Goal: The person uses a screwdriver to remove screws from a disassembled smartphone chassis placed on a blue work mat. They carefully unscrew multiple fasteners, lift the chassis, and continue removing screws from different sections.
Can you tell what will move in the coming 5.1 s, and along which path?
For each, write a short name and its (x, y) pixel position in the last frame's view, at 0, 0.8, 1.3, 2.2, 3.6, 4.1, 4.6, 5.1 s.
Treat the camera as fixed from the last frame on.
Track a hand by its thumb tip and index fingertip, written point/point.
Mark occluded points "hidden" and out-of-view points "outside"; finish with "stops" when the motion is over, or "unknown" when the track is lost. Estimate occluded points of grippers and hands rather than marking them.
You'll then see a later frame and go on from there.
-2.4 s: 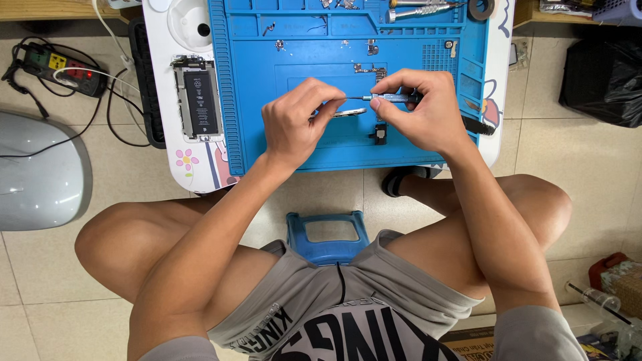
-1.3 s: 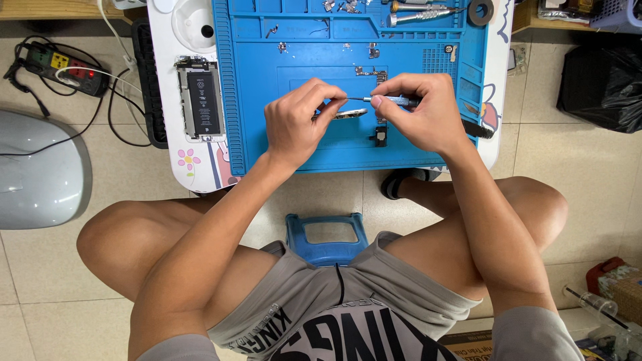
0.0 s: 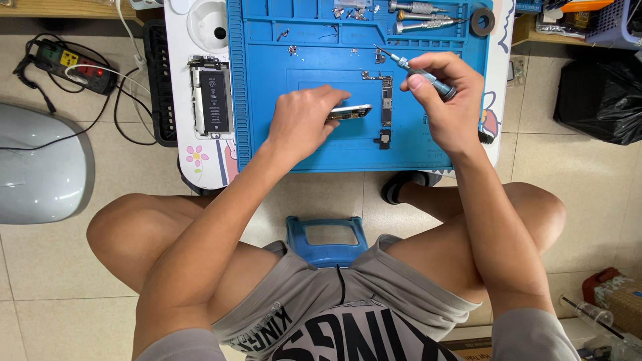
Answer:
blue precision screwdriver: (419, 74) (393, 92) (372, 99) (362, 102) stops
left hand: (334, 122)/(346, 96) (326, 107)/(330, 101) stops
right hand: (411, 75)/(411, 67) (381, 89)/(381, 92) (357, 99)/(357, 98) (349, 101)/(350, 100) stops

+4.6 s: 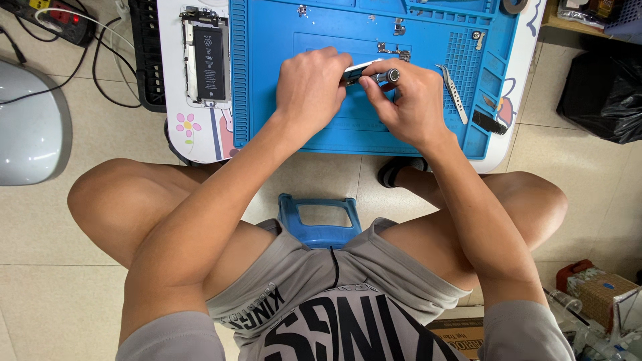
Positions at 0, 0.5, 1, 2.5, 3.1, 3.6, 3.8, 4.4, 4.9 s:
right hand: (363, 77)/(365, 75) (364, 74)/(364, 74) (360, 75)/(379, 54) (365, 63)/(367, 65) (367, 63)/(361, 65) (360, 59)/(358, 61) (358, 62)/(356, 53) (358, 56)/(356, 57) (349, 61)/(354, 45)

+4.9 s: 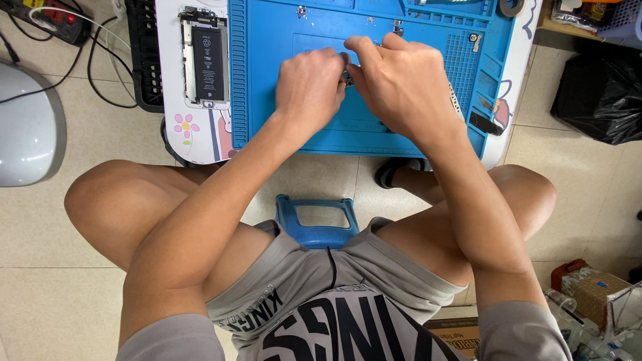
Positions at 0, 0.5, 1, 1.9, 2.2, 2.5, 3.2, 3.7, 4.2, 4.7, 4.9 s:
left hand: (338, 76)/(337, 73) (337, 76)/(338, 74) (333, 75)/(327, 74) (328, 75)/(331, 71) (328, 77)/(325, 71) stops
right hand: (351, 62)/(356, 46) (368, 62)/(361, 52) (364, 64)/(358, 59) (356, 62)/(358, 50) (347, 54)/(357, 50) (362, 57)/(357, 51) (364, 56)/(358, 52) (360, 54)/(353, 50) (364, 59)/(356, 56) (357, 51)/(353, 50) (349, 52)/(359, 58)

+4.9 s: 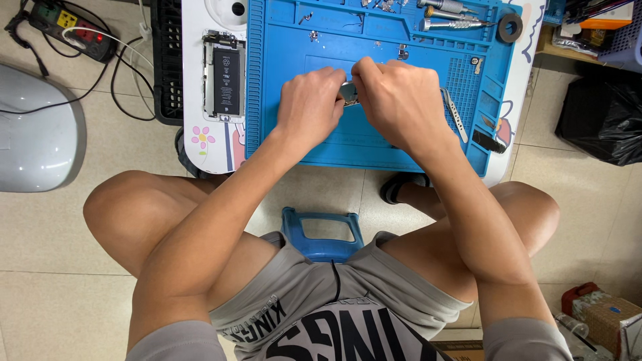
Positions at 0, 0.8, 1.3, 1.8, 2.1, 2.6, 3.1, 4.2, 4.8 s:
right hand: (357, 74)/(367, 79) (359, 76)/(368, 77) (358, 77)/(363, 72) (360, 74)/(375, 69) (364, 79)/(358, 68) (362, 82)/(353, 78) (363, 84)/(354, 79) (350, 75)/(357, 83) (354, 76)/(363, 69)

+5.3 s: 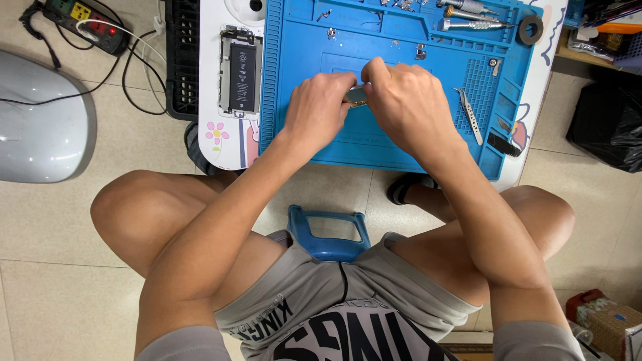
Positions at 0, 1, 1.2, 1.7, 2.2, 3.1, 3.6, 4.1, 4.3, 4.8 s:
blue precision screwdriver: hidden hidden hidden hidden hidden hidden (408, 100) (484, 54) (465, 74) (433, 103)
gold smartphone chassis: (355, 96) (358, 96) (360, 95) (359, 97) (360, 96) (360, 95) (366, 95) (371, 83) (374, 93) (377, 98)
left hand: (344, 100)/(344, 95) (345, 101)/(343, 97) (343, 101)/(342, 97) (344, 102)/(342, 98) (344, 101)/(344, 99) (349, 104)/(346, 98) (349, 103)/(350, 95) (389, 99)/(381, 88) (399, 105)/(398, 111) (401, 93)/(400, 99)
right hand: (368, 83)/(376, 80) (374, 81)/(387, 77) (381, 85)/(383, 65) (383, 79)/(391, 91) (388, 84)/(385, 85) (374, 77)/(387, 78) (399, 93)/(402, 86) (489, 66)/(489, 49) (460, 94)/(466, 76) (399, 108)/(398, 113)

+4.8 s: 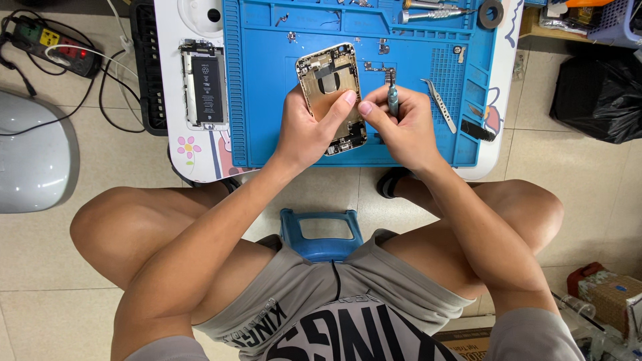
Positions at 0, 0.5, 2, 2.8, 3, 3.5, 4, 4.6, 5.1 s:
blue precision screwdriver: (393, 97) (385, 96) (410, 72) (387, 79) stops
gold smartphone chassis: (331, 98) (328, 98) (330, 113) (329, 110) (329, 110) (333, 109) stops
left hand: (354, 91)/(354, 97) (344, 89)/(338, 92) (347, 127)/(340, 95) (343, 93)/(340, 86) (342, 92)/(341, 91) (338, 91)/(339, 95) (334, 91)/(340, 92) (338, 89)/(340, 86) (341, 88)/(339, 89)
right hand: (361, 105)/(361, 110) (367, 101)/(367, 92) (402, 76)/(406, 68) (390, 66)/(386, 72) (388, 69)/(386, 74) (385, 71)/(385, 75) (386, 73)/(384, 76) stops

